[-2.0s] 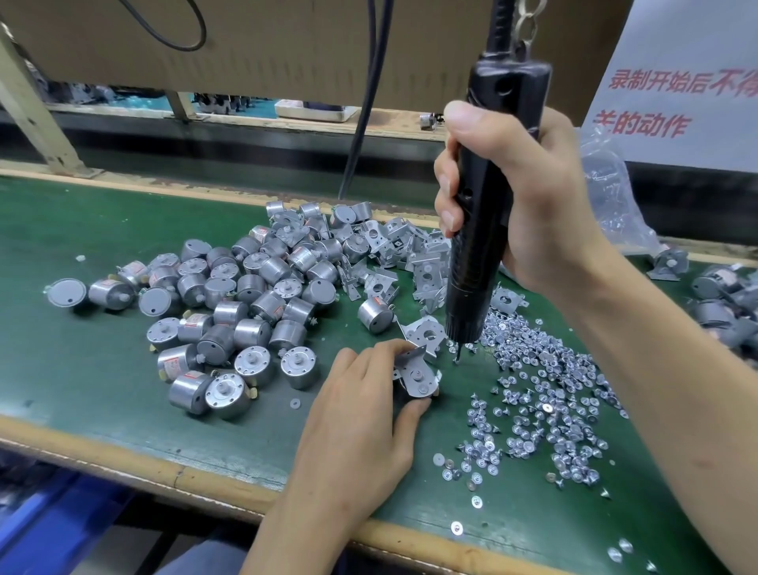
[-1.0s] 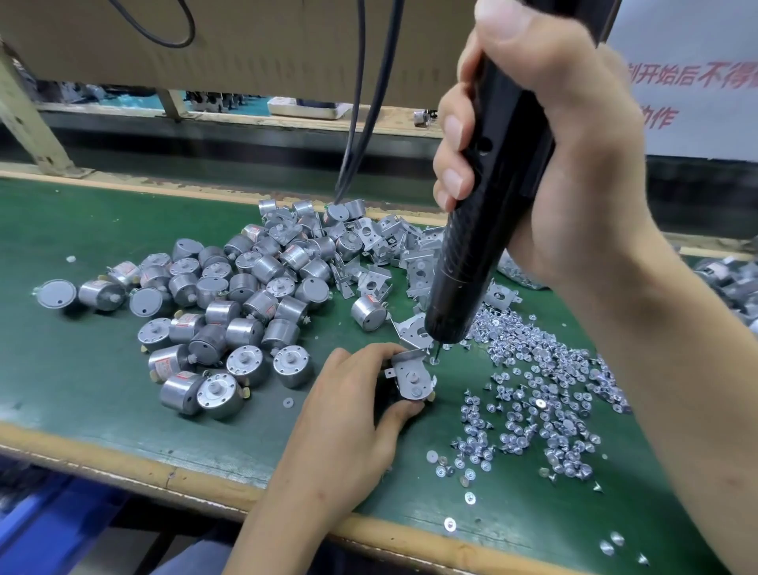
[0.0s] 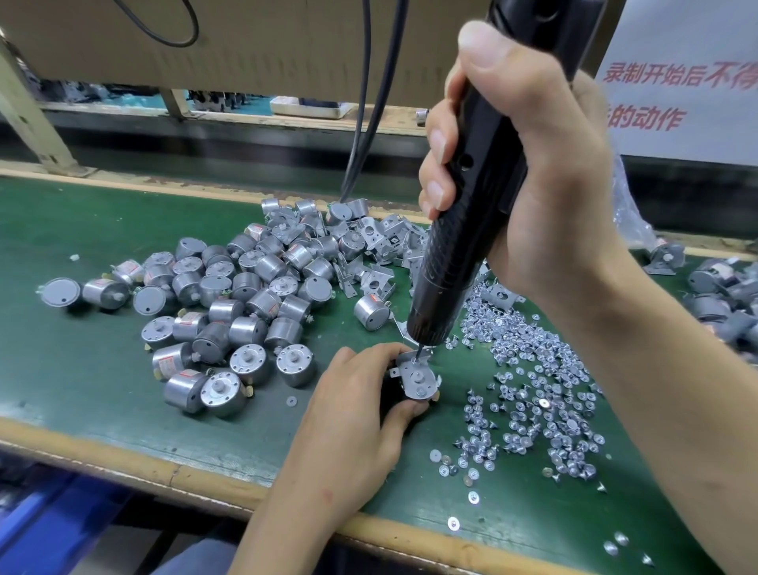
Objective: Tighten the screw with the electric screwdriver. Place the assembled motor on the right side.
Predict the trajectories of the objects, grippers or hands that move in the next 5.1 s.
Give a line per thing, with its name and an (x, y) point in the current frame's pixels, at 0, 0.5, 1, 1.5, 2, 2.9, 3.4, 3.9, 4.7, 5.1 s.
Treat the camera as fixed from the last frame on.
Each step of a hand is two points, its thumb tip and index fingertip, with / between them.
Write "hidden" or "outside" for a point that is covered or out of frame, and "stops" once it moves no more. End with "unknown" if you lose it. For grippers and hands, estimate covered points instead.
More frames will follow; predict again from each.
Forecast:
black electric screwdriver: (488, 175) (485, 179) (483, 177) (437, 179) (444, 185) (481, 111) (468, 101) (465, 115) (482, 161) (468, 180)
silver motor with bracket: (417, 378) (417, 379) (418, 379) (418, 378) (420, 379) (472, 340) hidden hidden hidden hidden
silver cylindrical motor: (295, 364) (295, 364) (295, 364) (295, 364) (295, 364) (295, 364) (295, 364) (295, 364) (383, 371) (387, 370)
left hand: (421, 401)/(421, 359) (420, 401)/(420, 357) (422, 399)/(421, 354) (423, 398)/(420, 355) (424, 400)/(416, 354) (528, 418)/(490, 330) unknown
right hand: (450, 58)/(449, 118) (445, 58)/(450, 117) (445, 58)/(448, 119) (383, 75)/(414, 126) (384, 89)/(420, 132) (426, 70)/(461, 80) (422, 95)/(451, 96) (499, 30)/(438, 110) (523, 73)/(438, 166) (496, 97)/(429, 187)

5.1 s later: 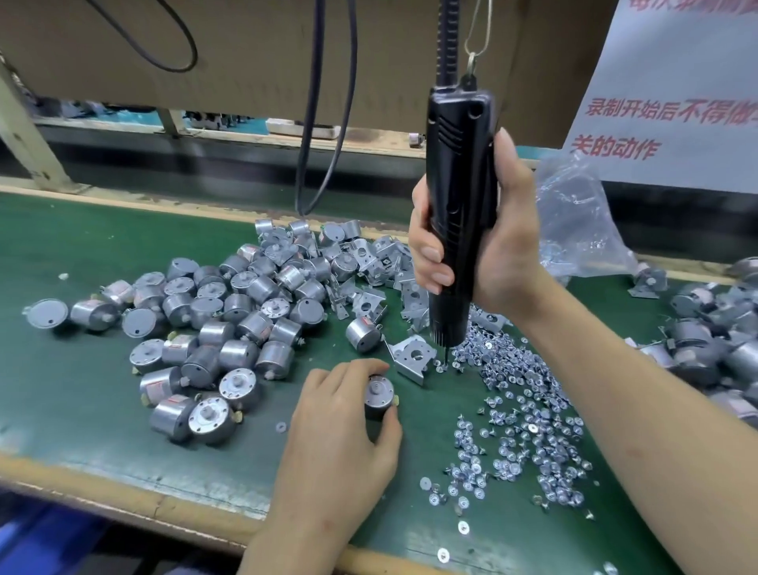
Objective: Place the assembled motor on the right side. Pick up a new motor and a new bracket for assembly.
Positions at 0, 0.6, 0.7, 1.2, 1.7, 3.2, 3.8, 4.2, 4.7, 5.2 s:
black electric screwdriver: (456, 213) (460, 217) (459, 220) (462, 226) (471, 218) (481, 198) (473, 209) (469, 211) (457, 204) (444, 216)
metal mounting bracket: (413, 356) (413, 356) (413, 356) (413, 356) (413, 356) (413, 356) (413, 356) (415, 354) (318, 358) (352, 427)
left hand: (393, 410)/(390, 373) (392, 409)/(388, 370) (392, 409)/(387, 371) (390, 409)/(387, 375) (392, 409)/(386, 375) (391, 409)/(386, 376) (403, 400)/(392, 362) (428, 371)/(404, 340) (296, 349)/(327, 350) (351, 397)/(332, 383)
right hand: (482, 136)/(418, 219) (479, 135)/(424, 230) (478, 136)/(423, 232) (490, 141)/(425, 237) (499, 140)/(433, 233) (521, 116)/(437, 211) (511, 143)/(432, 218) (504, 147)/(428, 224) (501, 138)/(407, 223) (487, 134)/(392, 232)

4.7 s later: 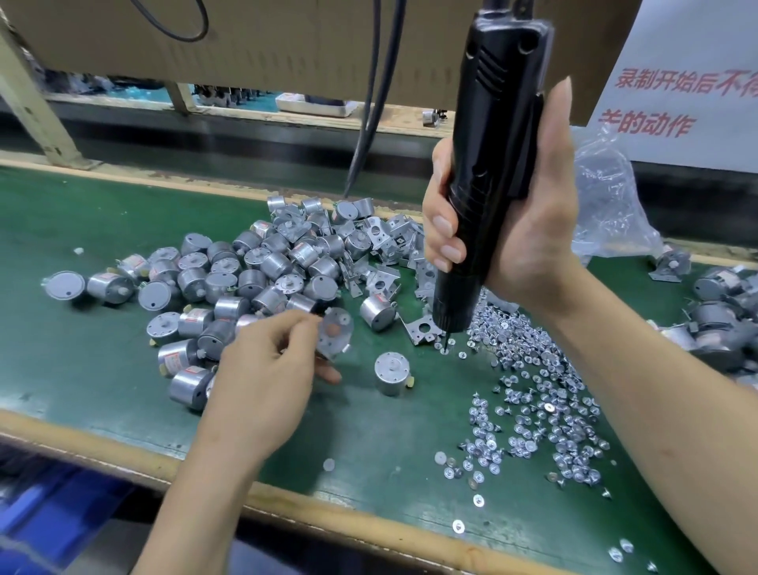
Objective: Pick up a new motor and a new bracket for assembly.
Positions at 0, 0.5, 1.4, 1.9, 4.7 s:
black electric screwdriver: (483, 172) (471, 183) (461, 160) (445, 177) (485, 153)
metal mounting bracket: (334, 333) (366, 402) (391, 362) stops
left hand: (313, 322)/(343, 325) (366, 373)/(348, 358) (378, 332)/(381, 337) (399, 391)/(396, 339) (401, 381)/(393, 340)
right hand: (533, 101)/(431, 192) (520, 95)/(416, 200) (517, 79)/(404, 162) (503, 103)/(386, 174) (545, 103)/(432, 164)

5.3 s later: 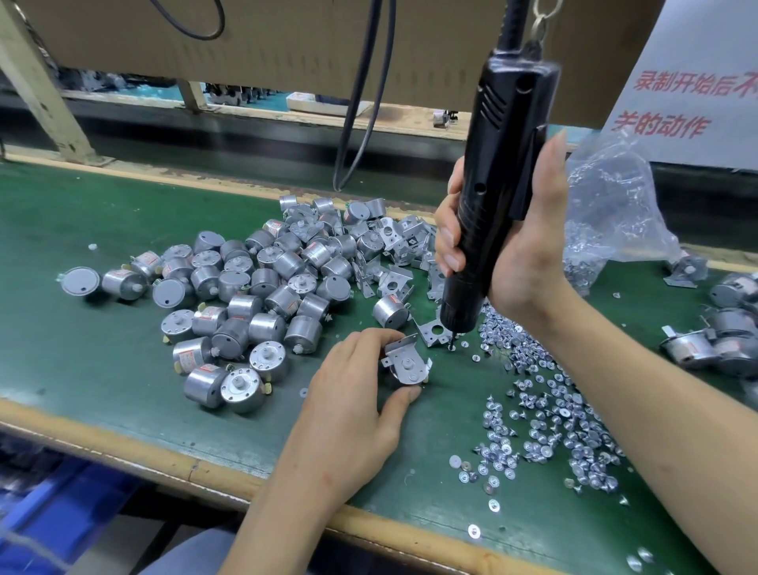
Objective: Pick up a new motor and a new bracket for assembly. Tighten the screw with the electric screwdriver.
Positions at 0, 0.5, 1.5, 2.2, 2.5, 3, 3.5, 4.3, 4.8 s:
right hand: (548, 140)/(444, 197) (535, 148)/(443, 207) (542, 125)/(439, 205) (557, 113)/(442, 206) (549, 114)/(442, 204) (548, 127)/(439, 204) (544, 128)/(439, 206) (551, 118)/(437, 205) (528, 139)/(429, 223)

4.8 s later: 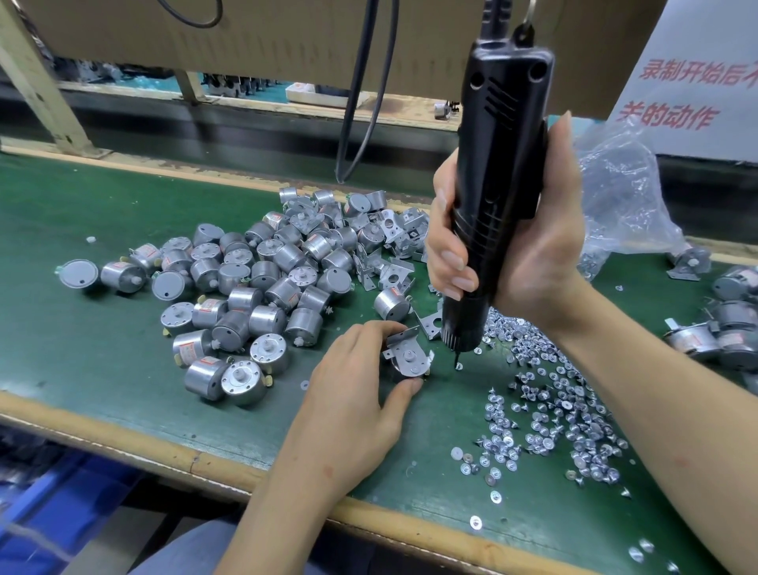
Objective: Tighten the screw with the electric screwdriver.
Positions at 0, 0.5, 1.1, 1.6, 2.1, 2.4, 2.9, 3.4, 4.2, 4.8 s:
black electric screwdriver: (488, 192) (480, 201) (486, 193) (497, 185) (493, 187) (491, 189) (489, 192) (498, 155) (463, 153) (452, 153)
right hand: (534, 125)/(432, 213) (524, 130)/(427, 219) (533, 127)/(429, 214) (548, 119)/(440, 206) (540, 123)/(439, 209) (537, 124)/(438, 211) (530, 125)/(432, 211) (555, 89)/(439, 167) (527, 78)/(417, 159) (499, 94)/(408, 172)

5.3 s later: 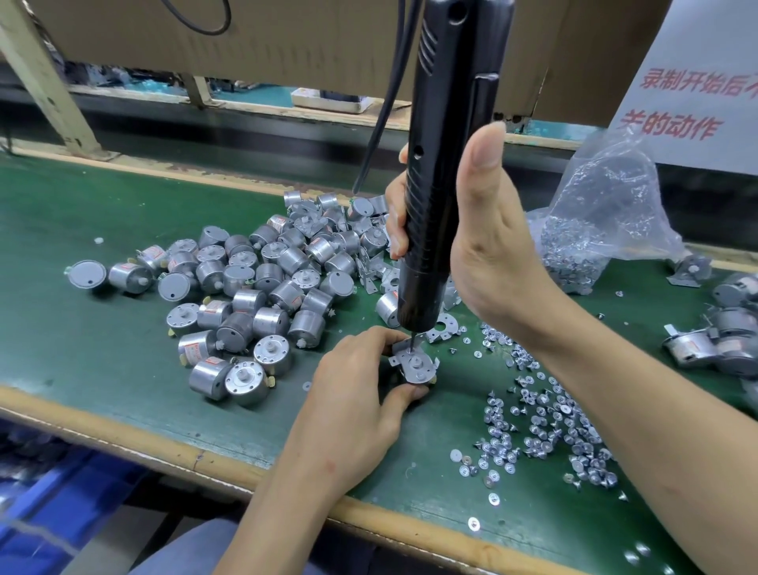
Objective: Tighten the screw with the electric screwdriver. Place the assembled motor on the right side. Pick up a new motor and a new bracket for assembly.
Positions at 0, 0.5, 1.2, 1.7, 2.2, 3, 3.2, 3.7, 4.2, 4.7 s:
black electric screwdriver: (438, 160) (452, 158) (498, 132) (498, 121) (551, 121) (513, 180) (510, 184) (504, 188) (503, 190) (497, 196)
silver cylindrical motor: (416, 369) (418, 367) outside hidden hidden hidden hidden hidden hidden hidden
metal mounting bracket: (413, 362) (416, 360) outside hidden hidden hidden hidden hidden hidden hidden
silver cylindrical motor: (388, 309) (388, 309) (388, 309) (388, 309) (395, 308) (411, 335) (411, 337) (416, 343) stops
metal mounting bracket: (442, 328) (442, 328) (442, 328) (442, 328) (442, 328) (442, 328) (442, 328) (442, 328) (437, 332) (401, 312)
left hand: (423, 385)/(412, 344) (425, 385)/(421, 342) outside (640, 326)/(639, 322) (408, 305)/(389, 289) (424, 349)/(406, 315) (434, 353)/(418, 309) (433, 352)/(437, 316) (434, 353)/(432, 322) (412, 333)/(396, 295)
right hand: (473, 120)/(391, 187) (506, 104)/(404, 188) (565, 98)/(456, 168) (539, 92)/(471, 146) outside/(529, 46) (579, 59)/(472, 135) (574, 62)/(467, 141) (567, 67)/(464, 147) (566, 66)/(462, 147) (556, 73)/(455, 152)

